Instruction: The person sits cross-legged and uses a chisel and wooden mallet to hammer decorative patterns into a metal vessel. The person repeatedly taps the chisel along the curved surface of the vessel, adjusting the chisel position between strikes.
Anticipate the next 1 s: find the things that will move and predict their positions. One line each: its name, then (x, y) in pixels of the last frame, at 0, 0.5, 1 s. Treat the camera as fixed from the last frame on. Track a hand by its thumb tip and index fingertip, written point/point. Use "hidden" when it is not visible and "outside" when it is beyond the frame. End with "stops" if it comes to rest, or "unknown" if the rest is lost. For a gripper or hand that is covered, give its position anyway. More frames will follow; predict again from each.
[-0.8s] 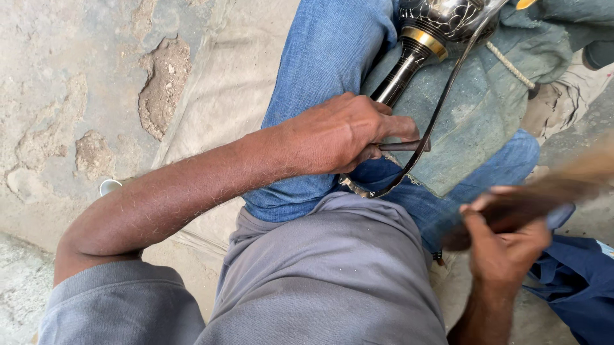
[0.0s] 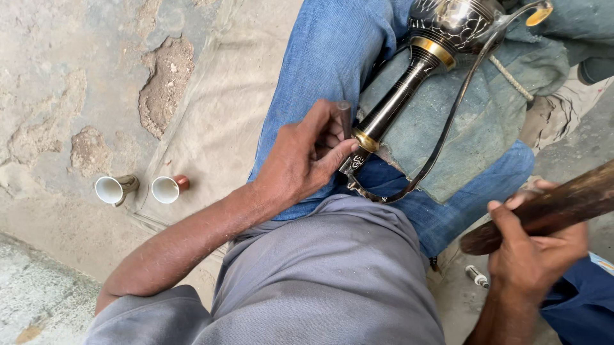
metal chisel: (344, 122) (352, 126) (319, 115)
wooden mallet: (547, 211) (609, 89) outside
left hand: (354, 148)/(339, 130) (358, 151)/(352, 126) (334, 131)/(324, 110)
right hand: (494, 211)/(531, 195) (557, 132)/(557, 141) outside

